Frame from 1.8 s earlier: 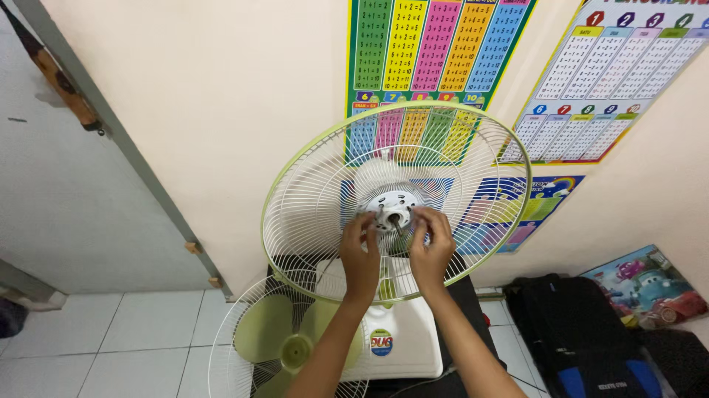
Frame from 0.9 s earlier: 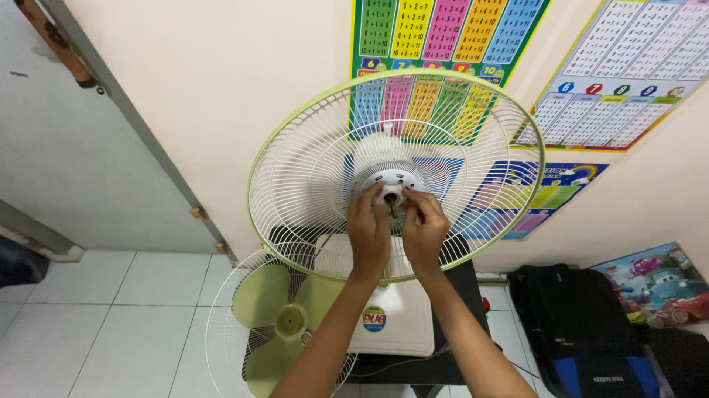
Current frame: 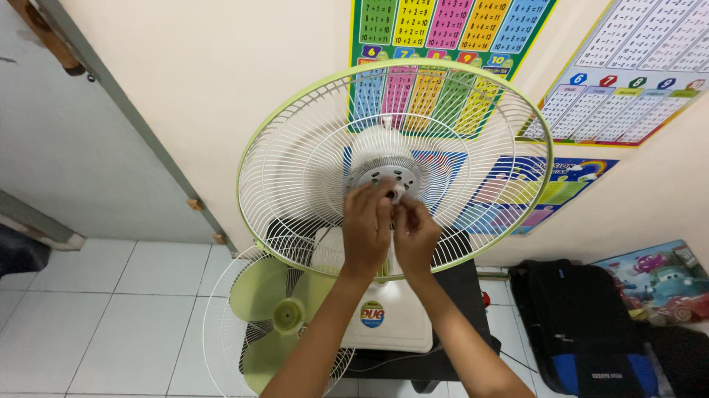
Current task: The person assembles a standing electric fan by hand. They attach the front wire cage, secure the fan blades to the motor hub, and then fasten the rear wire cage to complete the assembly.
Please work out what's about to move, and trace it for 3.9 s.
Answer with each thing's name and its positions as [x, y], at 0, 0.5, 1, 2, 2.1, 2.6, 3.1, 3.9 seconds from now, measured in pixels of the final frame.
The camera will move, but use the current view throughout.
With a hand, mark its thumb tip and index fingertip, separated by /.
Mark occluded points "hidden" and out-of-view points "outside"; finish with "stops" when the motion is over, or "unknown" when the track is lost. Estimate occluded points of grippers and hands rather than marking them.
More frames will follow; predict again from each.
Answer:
white plastic guard lock nut: [394, 193] [389, 193] [388, 196] [388, 202] [388, 202] [395, 208] [378, 206] [380, 200]
left hand: [386, 199]/[391, 184] [359, 205]/[367, 192] [409, 211]/[414, 200] [364, 204]/[372, 193] [356, 207]/[363, 197] [389, 219]/[395, 203] [353, 214]/[363, 199] [358, 208]/[365, 198]
right hand: [400, 205]/[401, 197] [408, 193]/[402, 180] [408, 209]/[397, 209] [422, 193]/[408, 199] [414, 195]/[405, 190] [407, 202]/[394, 224] [394, 201]/[385, 193] [394, 192]/[386, 186]

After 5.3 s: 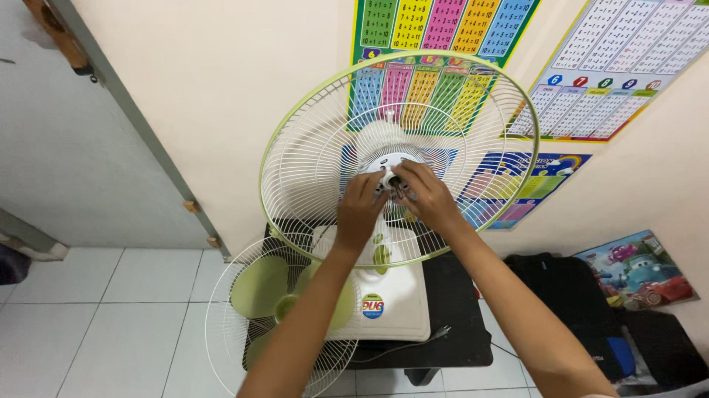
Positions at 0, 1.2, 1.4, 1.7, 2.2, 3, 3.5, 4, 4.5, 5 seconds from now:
left hand: [390, 192]/[382, 172] [391, 198]/[388, 169] [381, 193]/[393, 172] [385, 188]/[397, 171] [380, 214]/[374, 178] [375, 203]/[383, 172] [392, 197]/[382, 172] [390, 193]/[391, 168] [376, 196]/[396, 173] [383, 202]/[377, 175]
right hand: [399, 202]/[395, 169] [391, 203]/[399, 169] [385, 193]/[406, 174] [384, 200]/[401, 188] [409, 183]/[403, 172] [399, 195]/[402, 187] [402, 190]/[388, 169] [391, 204]/[399, 168] [375, 190]/[401, 185] [393, 208]/[397, 175]

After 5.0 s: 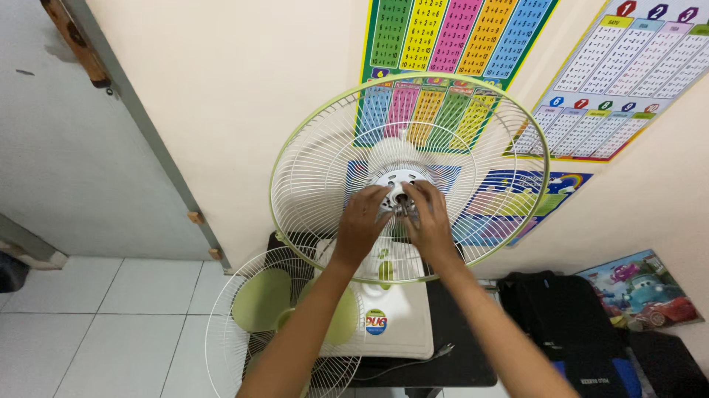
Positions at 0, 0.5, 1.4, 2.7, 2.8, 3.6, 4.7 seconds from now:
left hand: [392, 214]/[387, 188] [395, 207]/[394, 186] [394, 196]/[408, 185] [386, 205]/[395, 182] [387, 204]/[398, 183] [386, 206]/[397, 186] [255, 297]/[263, 277]
right hand: [402, 220]/[407, 188] [398, 211]/[406, 185] [384, 198]/[408, 203] [394, 206]/[410, 189] [389, 203]/[410, 195] [387, 213]/[411, 194] [367, 280]/[354, 274]

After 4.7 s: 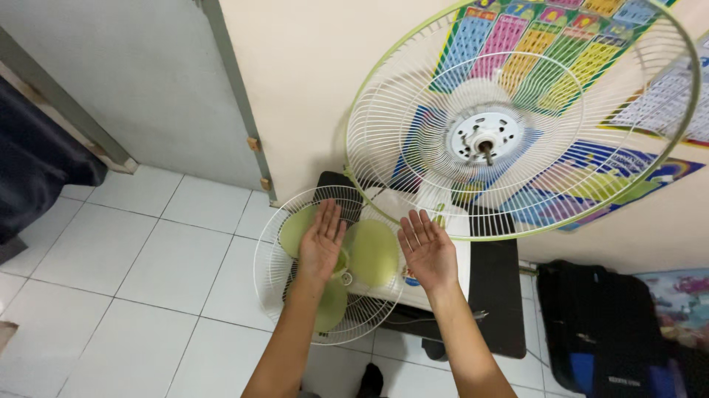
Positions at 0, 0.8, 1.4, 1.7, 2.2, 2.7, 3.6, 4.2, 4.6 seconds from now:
green three-blade fan propeller: [336, 261] [323, 256] [324, 252] [310, 258] [293, 257] [335, 200] [458, 226] [527, 212] [526, 190]
left hand: [317, 217]/[325, 201] [320, 255]/[316, 240] [320, 262]/[314, 248] [304, 265]/[295, 253] [278, 263]/[276, 254] [318, 202]/[305, 190] [431, 235]/[422, 230] [499, 247]/[506, 227] [447, 190]/[447, 182]
right hand: [435, 222]/[421, 213] [333, 255]/[338, 246] [333, 256]/[338, 253] [319, 266]/[323, 264] [305, 273]/[312, 271] [354, 221]/[369, 216] [440, 248]/[497, 253] [487, 231]/[523, 226] [523, 202]/[551, 199]

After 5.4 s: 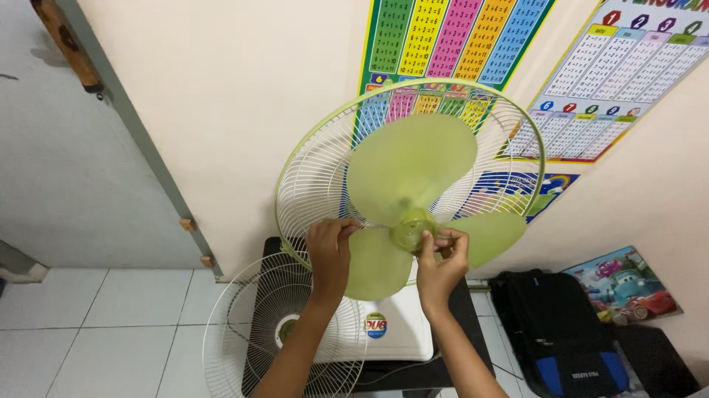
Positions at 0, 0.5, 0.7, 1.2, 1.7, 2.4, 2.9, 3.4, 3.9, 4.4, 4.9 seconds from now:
green three-blade fan propeller: [414, 229] [414, 226] [414, 225] [421, 236] [422, 247] [425, 229] [409, 216] [408, 213] [410, 214] stops
left hand: [352, 226]/[354, 227] [404, 240]/[384, 213] [402, 235]/[382, 212] [405, 251]/[383, 237] [395, 256]/[395, 232] [404, 245]/[388, 234] [397, 229]/[375, 214] [397, 227]/[381, 215] [368, 203]/[364, 197] [354, 222]/[356, 220] [357, 225]/[360, 226]
right hand: [427, 233]/[439, 233] [424, 227]/[436, 229] [427, 229]/[436, 231] [434, 244]/[441, 240] [430, 249]/[442, 241] [434, 237]/[443, 233] [425, 217]/[429, 212] [424, 213]/[428, 207] [430, 218]/[435, 215] [433, 214]/[436, 207] [439, 222]/[442, 211]

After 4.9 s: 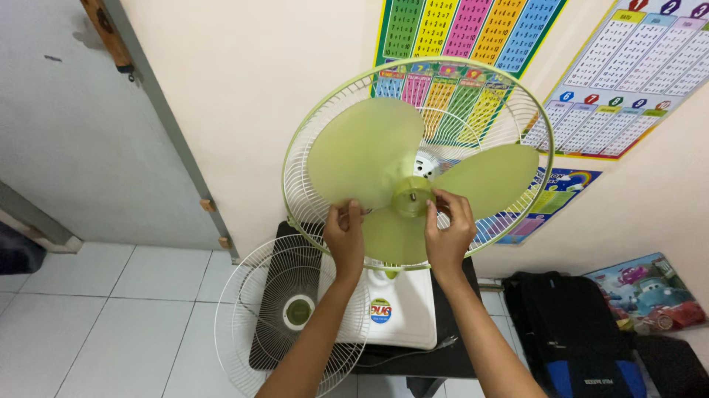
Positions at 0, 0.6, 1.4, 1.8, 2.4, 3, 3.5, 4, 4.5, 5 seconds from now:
small white blade cap: [303, 329] [303, 329] [303, 329] [299, 330] [301, 325] [321, 275] [360, 241] [406, 208] stops
left hand: [354, 203]/[357, 205] [337, 238]/[346, 227] [270, 305]/[276, 289] [292, 322]/[294, 312] [298, 329]/[301, 317] [320, 280]/[324, 265] [362, 250]/[365, 229] [367, 173]/[360, 135] [353, 138]/[343, 104] [350, 143]/[341, 111]
right hand: [432, 203]/[436, 191] [420, 232]/[404, 222] [316, 309]/[318, 297] [306, 329]/[307, 316] [293, 332]/[299, 318] [312, 285]/[328, 276] [353, 253]/[360, 238] [402, 218]/[413, 203] [407, 217]/[416, 199] [406, 204]/[418, 206]

